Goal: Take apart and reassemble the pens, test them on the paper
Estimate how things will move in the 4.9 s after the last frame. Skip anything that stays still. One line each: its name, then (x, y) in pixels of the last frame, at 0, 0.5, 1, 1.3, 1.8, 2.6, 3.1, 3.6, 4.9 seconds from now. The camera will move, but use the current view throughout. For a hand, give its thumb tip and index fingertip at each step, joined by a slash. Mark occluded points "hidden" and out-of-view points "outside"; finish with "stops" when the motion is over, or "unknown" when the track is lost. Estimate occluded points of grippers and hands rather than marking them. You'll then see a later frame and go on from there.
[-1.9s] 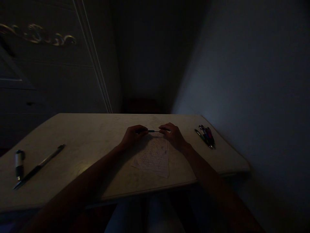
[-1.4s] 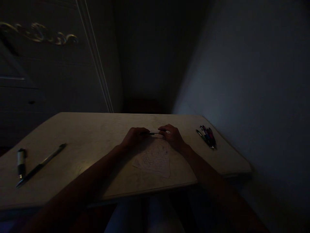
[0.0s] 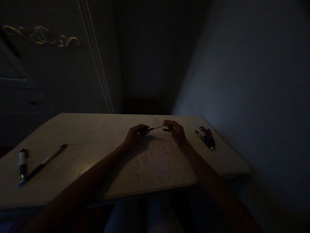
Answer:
green click pen: (147, 130) (143, 124) (143, 124) (144, 123) (148, 128) (146, 130) (146, 132) (149, 133) (151, 129)
dark pen grip barrel: (167, 130) (167, 130) (166, 130) (167, 129) (171, 121) (169, 122) (166, 126) (159, 131) hidden
left hand: (149, 131)/(149, 128) (145, 126)/(146, 121) (143, 126)/(145, 123) (144, 126)/(145, 123) (151, 131)/(151, 130) (146, 132)/(148, 130) (146, 133)/(149, 131) (148, 135)/(152, 133) (147, 127)/(146, 130)
right hand: (168, 123)/(164, 123) (169, 123)/(169, 122) (167, 130)/(166, 130) (168, 129)/(167, 129) (171, 121)/(171, 115) (167, 123)/(172, 121) (164, 127)/(169, 124) (159, 132)/(163, 129) (159, 128)/(160, 129)

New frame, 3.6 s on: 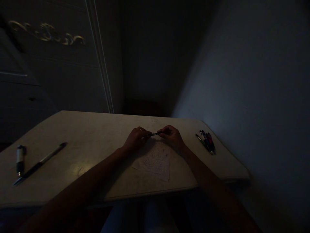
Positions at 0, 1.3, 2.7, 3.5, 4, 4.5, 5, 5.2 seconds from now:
green click pen: (150, 135) (153, 131) stops
left hand: (149, 136)/(153, 135) (149, 129)/(147, 132) (150, 132)/(148, 128) (148, 126)/(147, 130) (149, 128)/(147, 126) (150, 131)/(148, 124) (149, 131)/(149, 130) (149, 130)/(149, 129)

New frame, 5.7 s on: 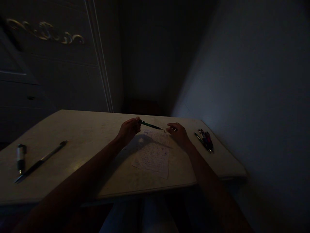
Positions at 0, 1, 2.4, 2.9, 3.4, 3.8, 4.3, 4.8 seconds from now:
left hand: (140, 118)/(140, 123) (144, 127)/(142, 125) (145, 129)/(141, 118) (145, 128)/(141, 117) (145, 128)/(141, 118) (143, 124)/(142, 129) (147, 131)/(146, 124) (148, 130)/(147, 124)

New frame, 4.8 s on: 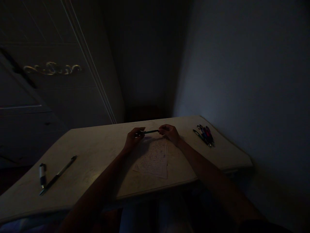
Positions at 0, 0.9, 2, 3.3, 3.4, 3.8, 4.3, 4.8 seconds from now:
green click pen: (148, 132) (151, 129) (150, 131) (135, 136) (134, 136) (131, 140) (132, 139) (133, 142)
left hand: (146, 135)/(145, 129) (146, 131)/(144, 129) (146, 133)/(145, 132) (132, 122)/(134, 125) (129, 123)/(131, 125) (123, 127)/(123, 128) (124, 127)/(124, 129) (127, 129)/(129, 128)
right hand: (159, 130)/(160, 128) (161, 126)/(162, 127) (160, 130)/(160, 132) (162, 125)/(159, 134) stops

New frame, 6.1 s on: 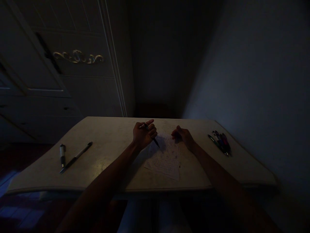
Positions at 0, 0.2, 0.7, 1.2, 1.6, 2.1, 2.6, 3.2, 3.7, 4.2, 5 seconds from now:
green click pen: (152, 136) (152, 136) (154, 136) (154, 136) (154, 136) (154, 136) (155, 135) (156, 136) (164, 137) (183, 128) (181, 133)
scribbled sheet of paper: (165, 157) (165, 157) (165, 157) (165, 157) (165, 157) (165, 157) (165, 157) (165, 157) (165, 157) (169, 152) (170, 146)
left hand: (146, 123)/(152, 120) (146, 124)/(154, 120) (148, 123)/(154, 120) (147, 124)/(151, 122) (146, 123)/(151, 122) (148, 124)/(151, 122) (149, 123)/(153, 121) (152, 122)/(154, 122) (164, 128)/(163, 125) (159, 142)/(162, 138) (159, 138)/(160, 135)
right hand: (177, 125)/(172, 135) (177, 126)/(172, 135) (176, 126)/(172, 135) (177, 126)/(172, 135) (176, 126)/(172, 134) (175, 127)/(172, 135) (176, 127)/(173, 134) (171, 132)/(169, 138) (163, 145)/(164, 147) (175, 130)/(175, 130) (175, 132)/(177, 139)

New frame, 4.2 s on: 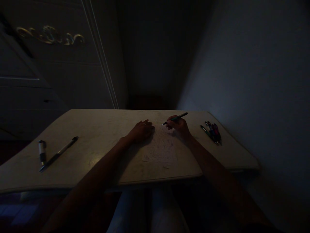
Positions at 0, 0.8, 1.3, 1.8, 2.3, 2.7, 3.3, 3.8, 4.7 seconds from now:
green click pen: (176, 118) (174, 125) (173, 125) (173, 125) (174, 125) stops
scribbled sheet of paper: (162, 144) (162, 138) stops
right hand: (167, 121)/(168, 121) (168, 123)/(170, 131) stops

